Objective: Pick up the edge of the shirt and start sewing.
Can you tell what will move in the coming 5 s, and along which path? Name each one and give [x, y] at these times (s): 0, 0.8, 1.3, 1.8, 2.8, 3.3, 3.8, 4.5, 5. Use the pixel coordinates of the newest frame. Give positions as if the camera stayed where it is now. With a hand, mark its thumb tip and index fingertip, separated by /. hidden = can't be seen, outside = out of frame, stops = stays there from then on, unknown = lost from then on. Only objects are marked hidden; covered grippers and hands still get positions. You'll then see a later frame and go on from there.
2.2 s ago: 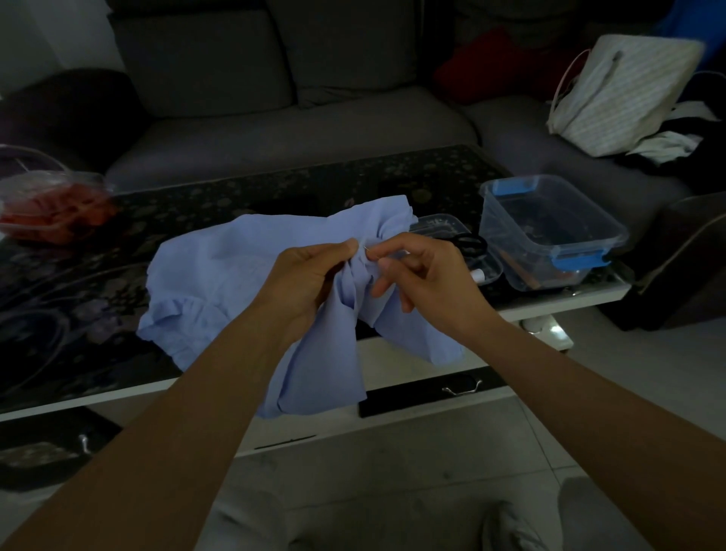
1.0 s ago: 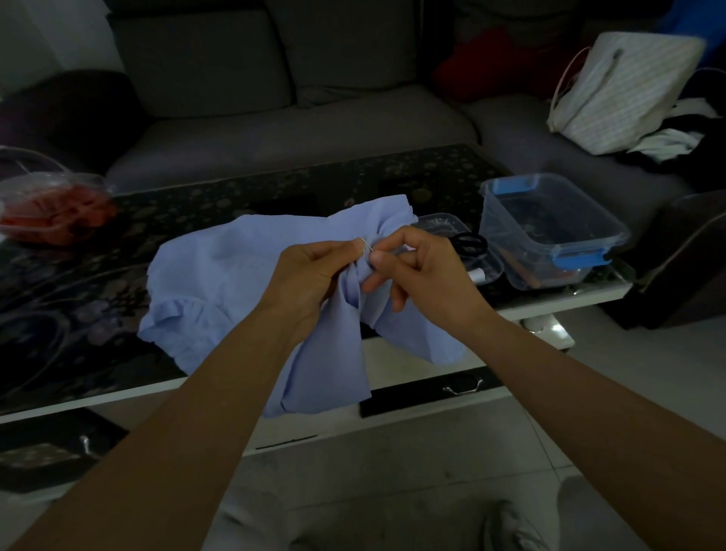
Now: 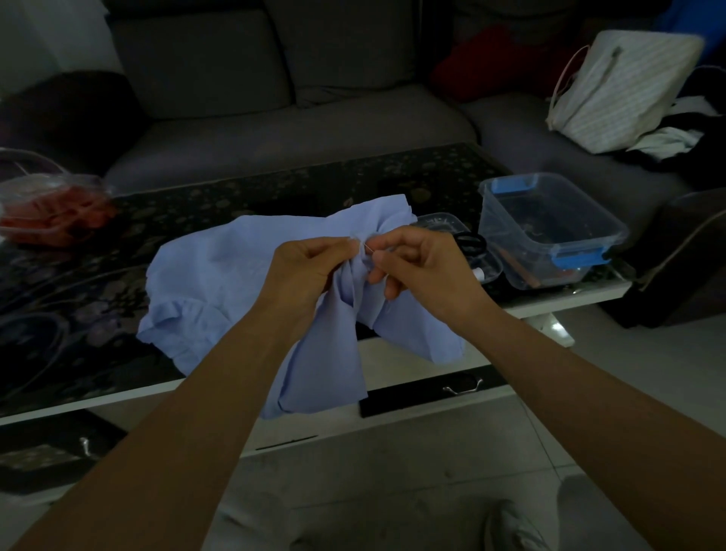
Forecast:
sewing needle with white thread: [364, 245] [353, 228] [359, 233] [359, 237] hidden hidden [364, 251] [357, 251] [351, 242]
left hand: [354, 241]/[360, 244] [359, 237]/[365, 246] [348, 245]/[368, 264] [354, 248]/[371, 261] [363, 267]/[363, 276] [382, 288]/[386, 291] [358, 266]/[362, 272] [348, 262]/[356, 272] [339, 255]/[365, 268]
right hand: [376, 255]/[367, 250] [379, 248]/[380, 250] [362, 261]/[370, 259] [390, 241]/[384, 254] [391, 244]/[392, 253] [388, 254]/[406, 262] [390, 264]/[401, 277] [375, 276]/[383, 287] [374, 287]/[378, 292]

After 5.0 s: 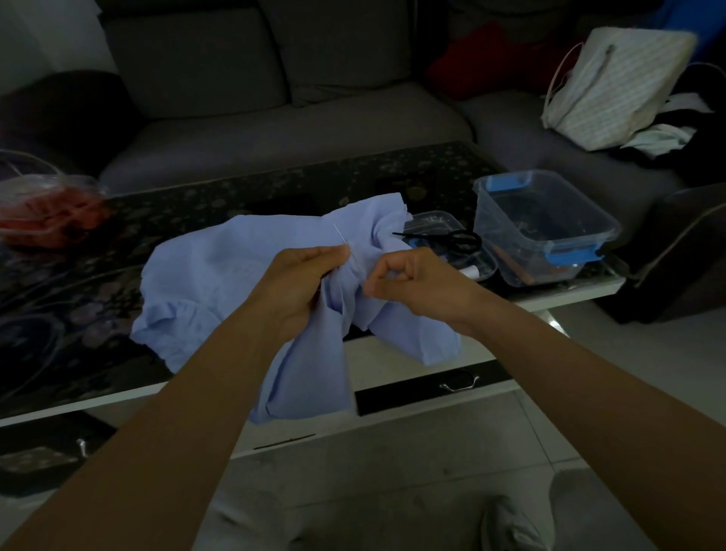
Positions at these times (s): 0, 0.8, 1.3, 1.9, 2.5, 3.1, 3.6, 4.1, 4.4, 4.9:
sewing needle with white thread: [346, 241] [370, 261] [377, 259] [391, 262] [404, 265] hidden hidden hidden hidden hidden
left hand: [334, 254]/[360, 266] [367, 263]/[369, 283] [363, 263]/[358, 284] [367, 274]/[357, 277] [362, 269]/[362, 282] [355, 269]/[355, 276] [359, 268]/[356, 278] [368, 269]/[364, 280] [368, 267]/[364, 277] [360, 258]/[364, 264]
right hand: [369, 286]/[372, 291] [370, 253]/[370, 261] [388, 235]/[386, 243] [428, 211]/[429, 214] [381, 286]/[391, 291] [447, 187]/[446, 215] [382, 253]/[423, 261] [388, 246]/[426, 251] [395, 251]/[430, 252] [388, 247]/[424, 265]

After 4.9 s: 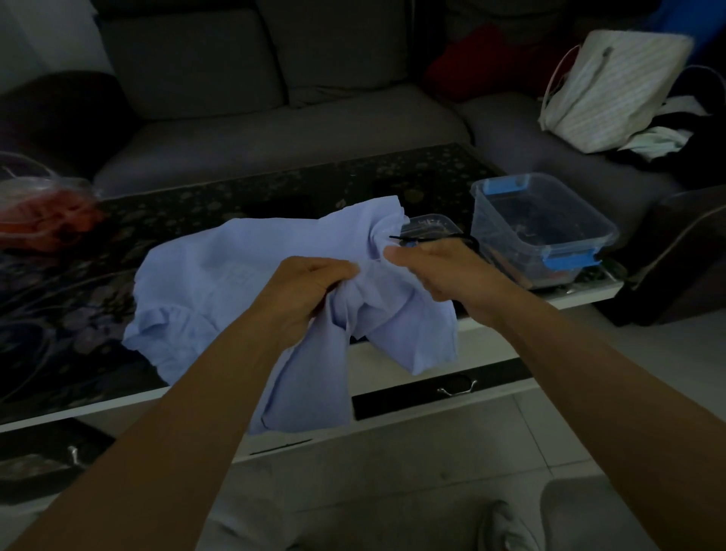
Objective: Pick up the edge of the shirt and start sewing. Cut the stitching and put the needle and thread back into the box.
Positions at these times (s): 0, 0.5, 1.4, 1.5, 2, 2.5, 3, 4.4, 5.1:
light blue shirt: [278, 295] [278, 294] [283, 294] [283, 294] [295, 283] [295, 283] [290, 284] [290, 283] [283, 286]
black scissors: [440, 239] [440, 239] [440, 239] [440, 239] [440, 239] [440, 239] [442, 228] [412, 227] [395, 268]
left hand: [355, 263]/[360, 269] [358, 251]/[362, 255] [365, 264]/[358, 274] [365, 262]/[360, 274] [373, 259]/[377, 251] [383, 269]/[385, 274] [348, 266]/[355, 272] [360, 253]/[363, 258] [359, 247]/[362, 253]
right hand: [384, 252]/[420, 271] [375, 246]/[386, 264] [387, 254]/[394, 271] [390, 255]/[394, 266] [425, 241]/[419, 245] [449, 244]/[436, 246] [452, 238]/[444, 252] [410, 236]/[407, 267] [398, 267]/[408, 319]

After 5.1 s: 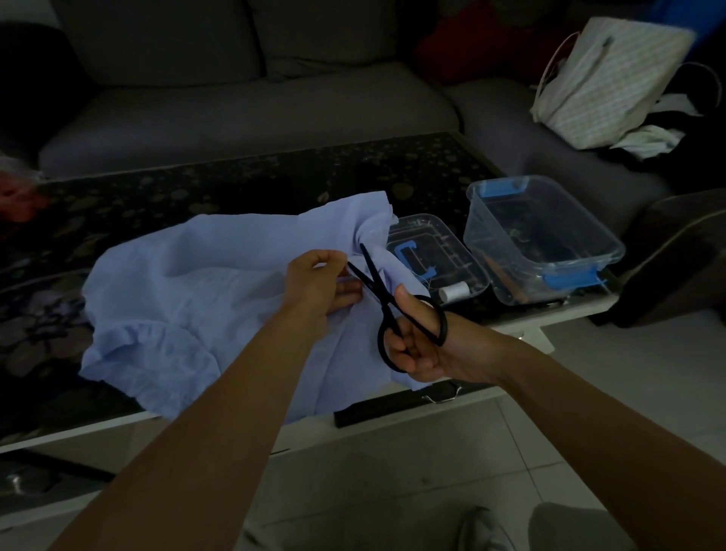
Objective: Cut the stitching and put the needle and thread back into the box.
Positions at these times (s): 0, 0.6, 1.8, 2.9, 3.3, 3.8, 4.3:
light blue shirt: [256, 301] [258, 301] [264, 299] [262, 301] [256, 296] [241, 293] [233, 295]
black scissors: [390, 304] [382, 313] [429, 249] [434, 250] stops
left hand: [344, 256]/[347, 264] [342, 259]/[349, 266] [346, 256]/[350, 263] [350, 260]/[359, 263] [301, 240]/[310, 244] [284, 267]/[271, 247] [417, 279]/[433, 268]
right hand: [391, 289]/[400, 351] [370, 314]/[390, 358] [438, 255]/[441, 244] [402, 234]/[401, 244] [354, 318]/[374, 300] [351, 248]/[351, 238] [437, 227]/[423, 217]

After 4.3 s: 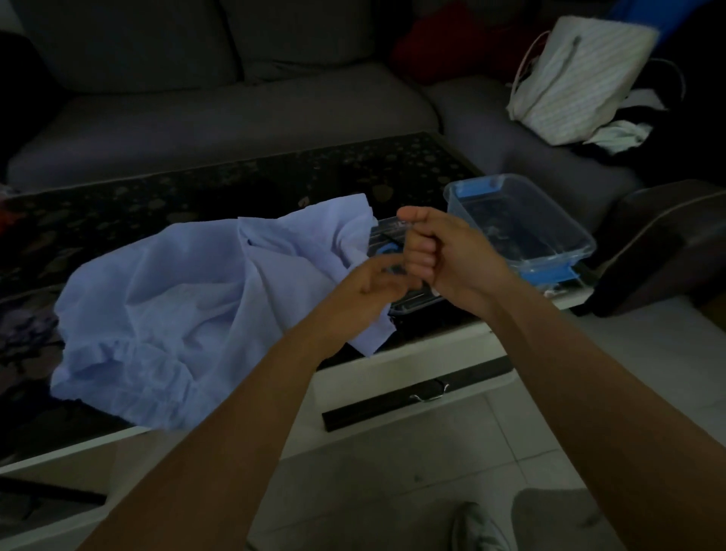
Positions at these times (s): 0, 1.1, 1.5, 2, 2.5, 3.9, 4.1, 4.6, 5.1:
sewing needle with white thread: hidden hidden [515, 249] hidden hidden [466, 275] [456, 277] [447, 286] [445, 290]
white thread spool: [446, 287] [446, 287] [446, 287] [446, 287] [446, 287] [449, 259] [439, 258] [430, 270] [442, 278]
left hand: [398, 282]/[413, 270] [452, 327]/[445, 289] [445, 329]/[452, 337] [410, 296]/[417, 298] [430, 297]/[441, 295] [443, 263]/[448, 257] [433, 267]/[436, 263] [427, 279]/[427, 277] [438, 281]/[442, 293]
right hand: [415, 230]/[399, 220] [490, 241]/[478, 235] [526, 239]/[515, 228] [490, 274]/[477, 234] [444, 323]/[434, 311] [479, 294]/[470, 292] [467, 289]/[459, 293] [456, 299]/[452, 308] [448, 281]/[453, 289]

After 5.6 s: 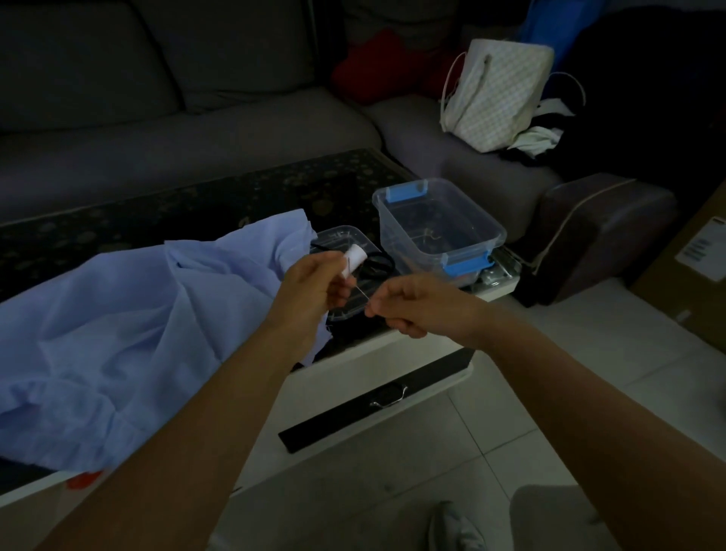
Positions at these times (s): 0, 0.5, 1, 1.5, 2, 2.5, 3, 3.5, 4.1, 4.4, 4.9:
sewing needle with white thread: [346, 268] [364, 279] [383, 289] [402, 301] [400, 233] [371, 249] hidden hidden [417, 253] hidden hidden
white thread spool: [353, 259] [369, 304] [377, 320] [387, 303] [391, 252] [369, 254] [380, 246] [396, 254] [401, 264] [451, 213] [430, 266]
left hand: [341, 260]/[351, 261] [360, 290]/[357, 299] [375, 304]/[368, 306] [376, 286]/[386, 286] [375, 248]/[384, 250] [361, 251]/[357, 244] [368, 250]/[368, 245] [380, 257]/[391, 250] [394, 265]/[392, 255] [414, 241]/[412, 220] [427, 255]/[425, 235]
right hand: [371, 305]/[369, 314] [388, 269]/[383, 278] [395, 274]/[393, 285] [397, 268]/[394, 278] [400, 266]/[396, 231] [402, 265]/[392, 280] [406, 282]/[399, 301] [412, 274]/[406, 281] [402, 267]/[396, 253] [444, 208]/[459, 210] [427, 245]/[429, 246]

